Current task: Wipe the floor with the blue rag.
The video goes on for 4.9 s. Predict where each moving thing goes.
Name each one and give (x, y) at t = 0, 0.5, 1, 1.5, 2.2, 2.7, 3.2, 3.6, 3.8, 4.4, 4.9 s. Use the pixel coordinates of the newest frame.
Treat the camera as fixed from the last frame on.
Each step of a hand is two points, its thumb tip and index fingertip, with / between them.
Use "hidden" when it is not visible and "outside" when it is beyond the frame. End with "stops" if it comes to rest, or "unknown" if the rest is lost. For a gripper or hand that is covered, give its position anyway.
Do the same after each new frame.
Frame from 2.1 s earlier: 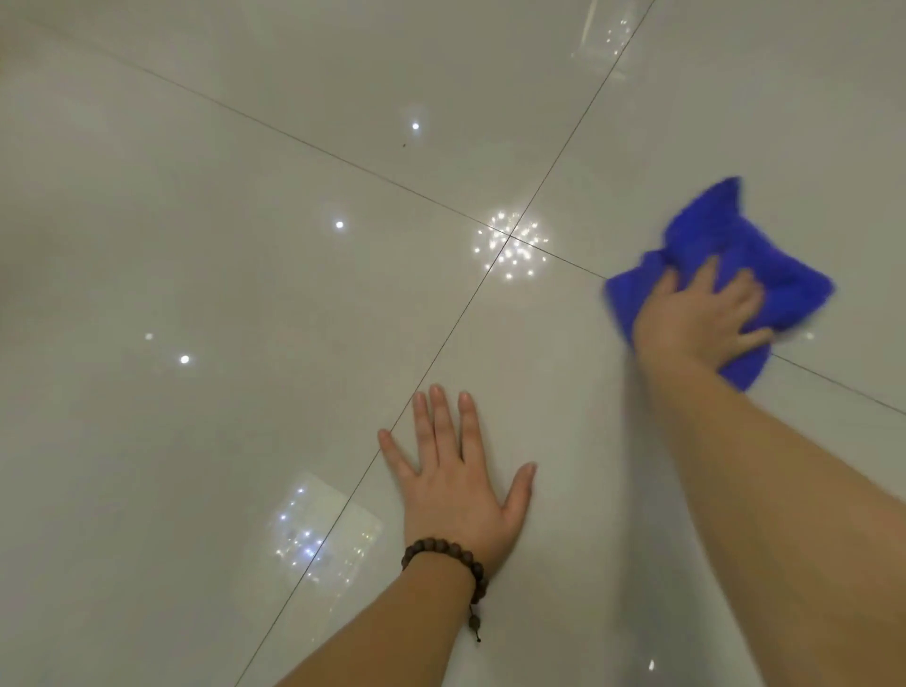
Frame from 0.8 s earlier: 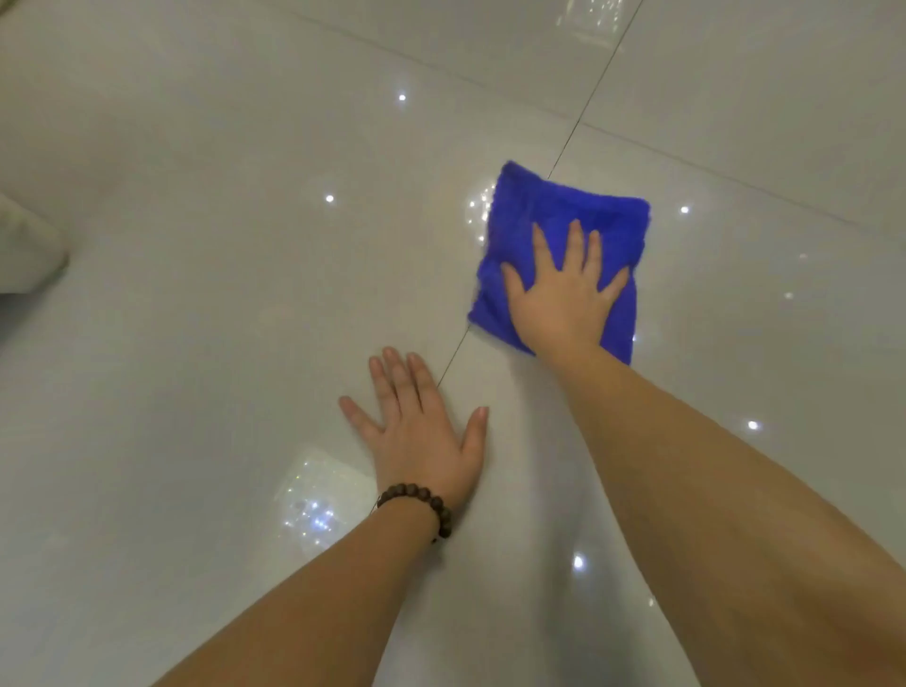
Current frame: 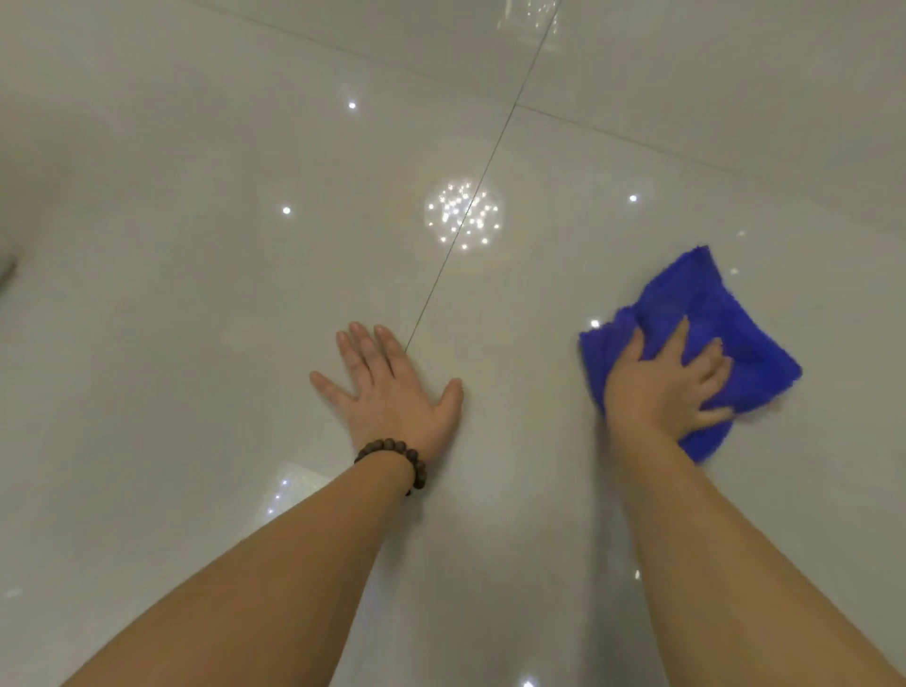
blue rag: (688, 353) (746, 442) outside outside outside outside (841, 591) outside outside outside outside
left hand: (449, 376)/(373, 327) (446, 373)/(367, 327) (730, 622)/(659, 519) (755, 651)/(692, 556) (749, 648)/(683, 554) (744, 646)/(679, 555) (745, 656)/(679, 558) (751, 652)/(682, 558) (751, 651)/(686, 556) outside outside
right hand: (630, 334)/(677, 321) (693, 427)/(738, 408) (807, 677)/(874, 647) outside outside outside (797, 605)/(806, 543) outside outside/(866, 642) outside outside

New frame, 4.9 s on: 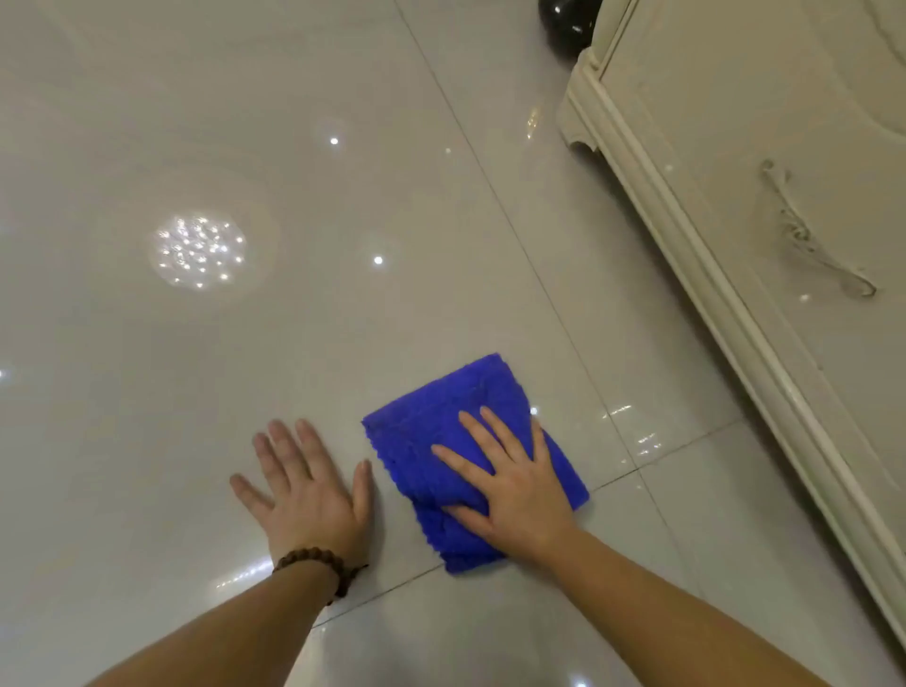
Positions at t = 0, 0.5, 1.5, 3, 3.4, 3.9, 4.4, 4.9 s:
blue rag: (471, 463) (430, 468) outside outside outside outside outside (499, 485)
left hand: (358, 460)/(296, 426) (353, 472)/(295, 423) outside outside outside outside outside outside
right hand: (449, 501)/(443, 443) (396, 507)/(391, 450) outside outside outside outside outside (461, 510)/(493, 457)

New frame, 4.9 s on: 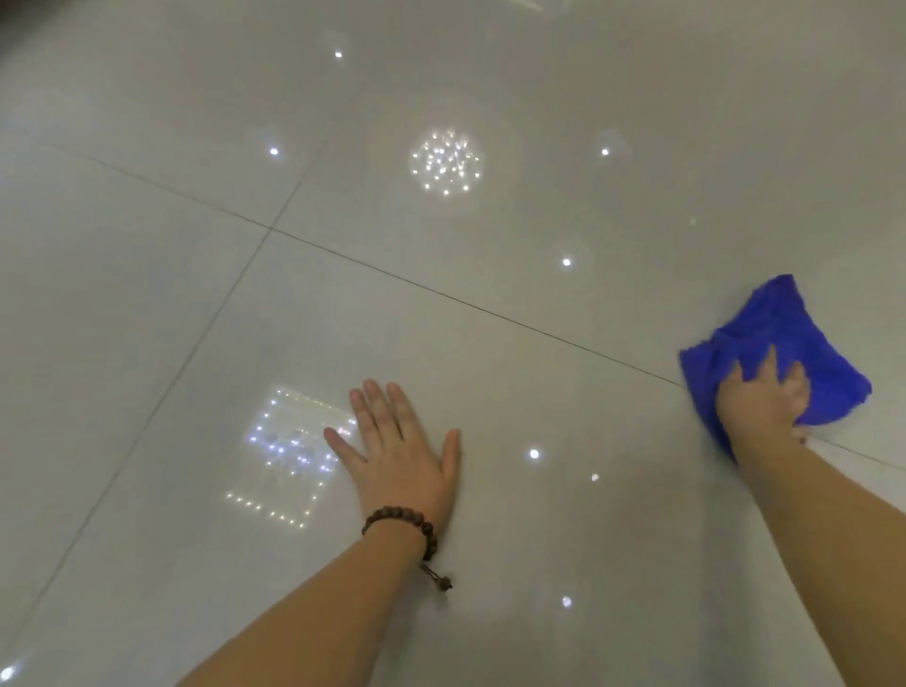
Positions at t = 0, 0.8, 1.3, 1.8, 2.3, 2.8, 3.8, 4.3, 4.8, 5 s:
blue rag: (772, 367) (553, 411) (669, 458) (699, 478) (587, 413) (603, 438) (309, 382) (306, 287) (358, 349) (449, 384)
left hand: (448, 430)/(389, 392) (444, 431)/(385, 388) (447, 434)/(387, 390) (266, 450)/(190, 418) (201, 457)/(112, 448) (201, 457)/(115, 447) (200, 455)/(118, 443) (202, 456)/(122, 445) (204, 459)/(111, 441) (158, 587)/(53, 566)
right hand: (731, 359)/(769, 353) (526, 434)/(535, 387) (631, 466)/(660, 428) (646, 478)/(688, 448) (536, 419)/(584, 390) (555, 447)/(604, 418) (286, 409)/(282, 360) (273, 304)/(282, 264) (321, 362)/(348, 319) (404, 386)/(454, 363)

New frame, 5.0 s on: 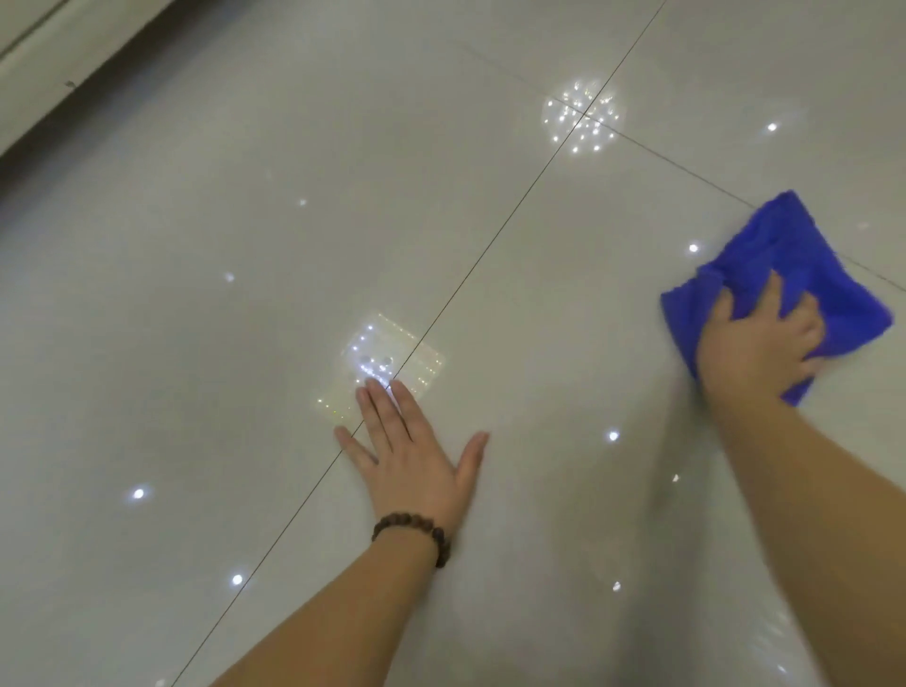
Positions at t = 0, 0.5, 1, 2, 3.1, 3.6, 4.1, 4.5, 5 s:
blue rag: (774, 299) (760, 334) (563, 376) outside outside outside outside outside outside
left hand: (479, 417)/(389, 378) (475, 432)/(388, 393) (472, 434)/(388, 392) outside/(714, 613) outside/(726, 617) outside/(648, 630) outside/(559, 645) outside/(445, 664) outside/(366, 659)
right hand: (723, 291)/(774, 281) (720, 348)/(757, 319) (534, 390)/(551, 359) outside outside outside outside outside outside

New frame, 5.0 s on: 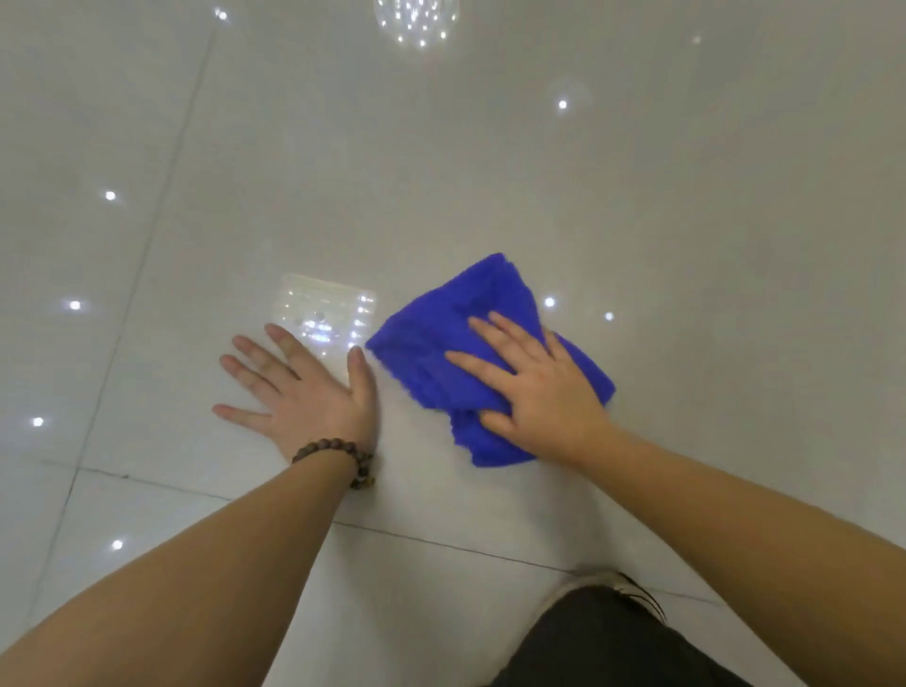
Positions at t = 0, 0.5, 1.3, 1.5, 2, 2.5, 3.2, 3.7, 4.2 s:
blue rag: (490, 363) (373, 378) (334, 134) (90, 352) (246, 291) (473, 311) (552, 428) (882, 493) outside
left hand: (346, 354)/(267, 335) (236, 392)/(172, 368) (131, 472)/(57, 480) (142, 475)/(77, 483) (139, 472)/(66, 480) (138, 470)/(59, 480) (413, 500)/(357, 455) (586, 551)/(531, 492) (594, 563)/(538, 494)
right hand: (482, 406)/(459, 347) (355, 429)/(328, 368) (292, 160)/(323, 115) (69, 404)/(49, 353) (210, 323)/(224, 271) (426, 324)/(466, 289) (515, 447)/(531, 397) (840, 490)/(884, 469) (884, 573)/(903, 530)

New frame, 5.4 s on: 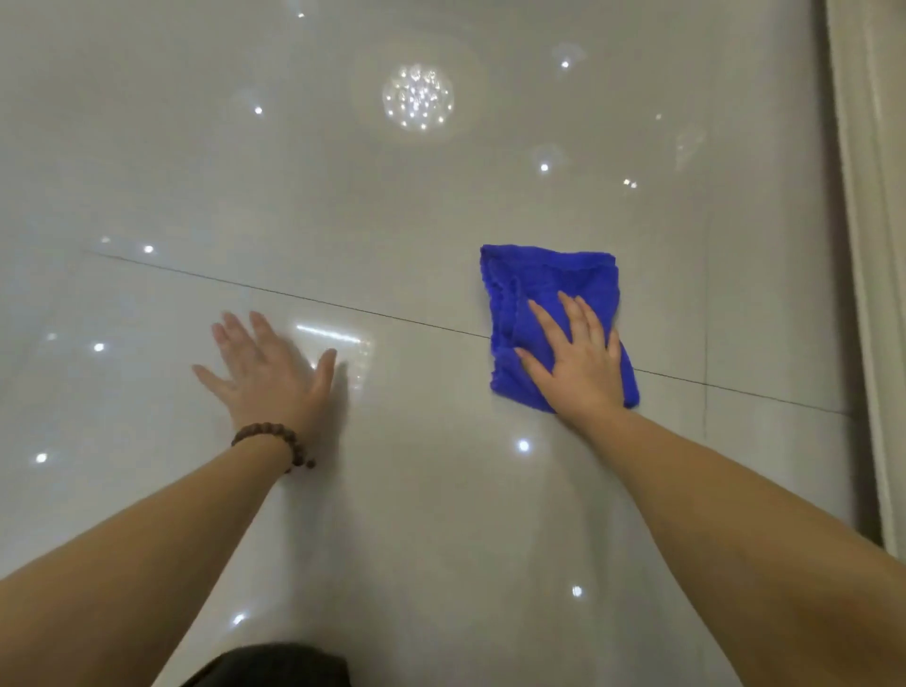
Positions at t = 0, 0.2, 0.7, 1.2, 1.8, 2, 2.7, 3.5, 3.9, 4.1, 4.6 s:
blue rag: (558, 329) (558, 329) (373, 327) (318, 305) (182, 214) outside (291, 268) (564, 397) (633, 386) (664, 441) (734, 561)
left hand: (325, 350)/(249, 319) (252, 391)/(167, 387) (251, 389)/(168, 382) (69, 393)/(2, 383) (26, 391)/outside (38, 395)/outside (28, 392)/outside (362, 482)/(295, 404) (471, 555)/(421, 461) (471, 552)/(418, 459) (479, 604)/(411, 510)
right hand: (519, 349)/(536, 305) (520, 350)/(538, 302) (329, 354)/(356, 303) (291, 337)/(295, 291) (151, 238)/(165, 197) outside (270, 285)/(286, 249) (526, 411)/(559, 381) (606, 401)/(630, 367) (626, 446)/(666, 421) (687, 564)/(724, 537)

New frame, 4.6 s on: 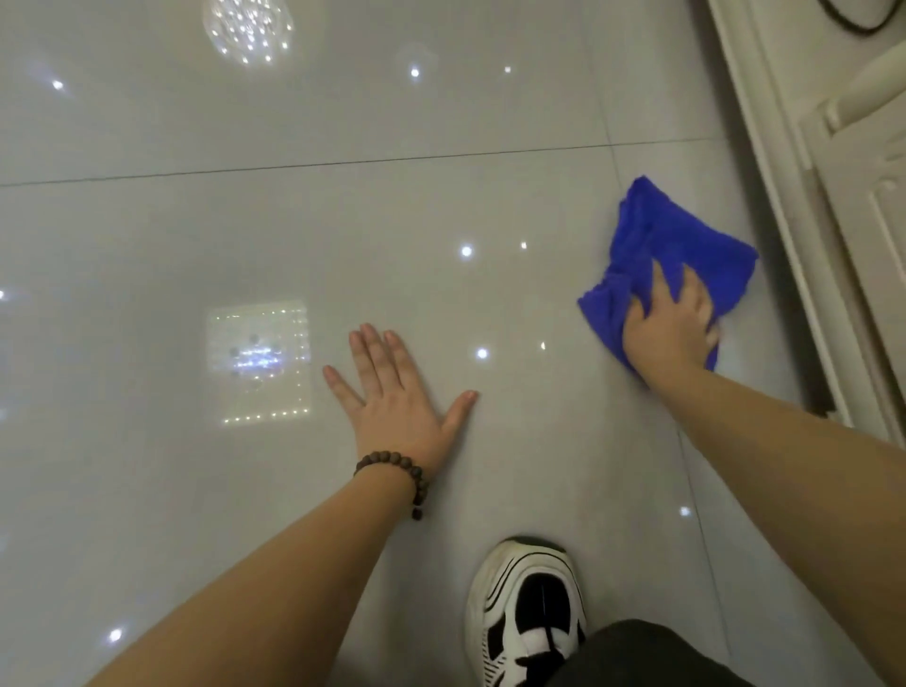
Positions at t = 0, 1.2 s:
blue rag: (667, 276) (630, 354)
left hand: (469, 384)/(381, 333) (414, 430)/(319, 352)
right hand: (632, 294)/(655, 266) (624, 375)/(615, 313)

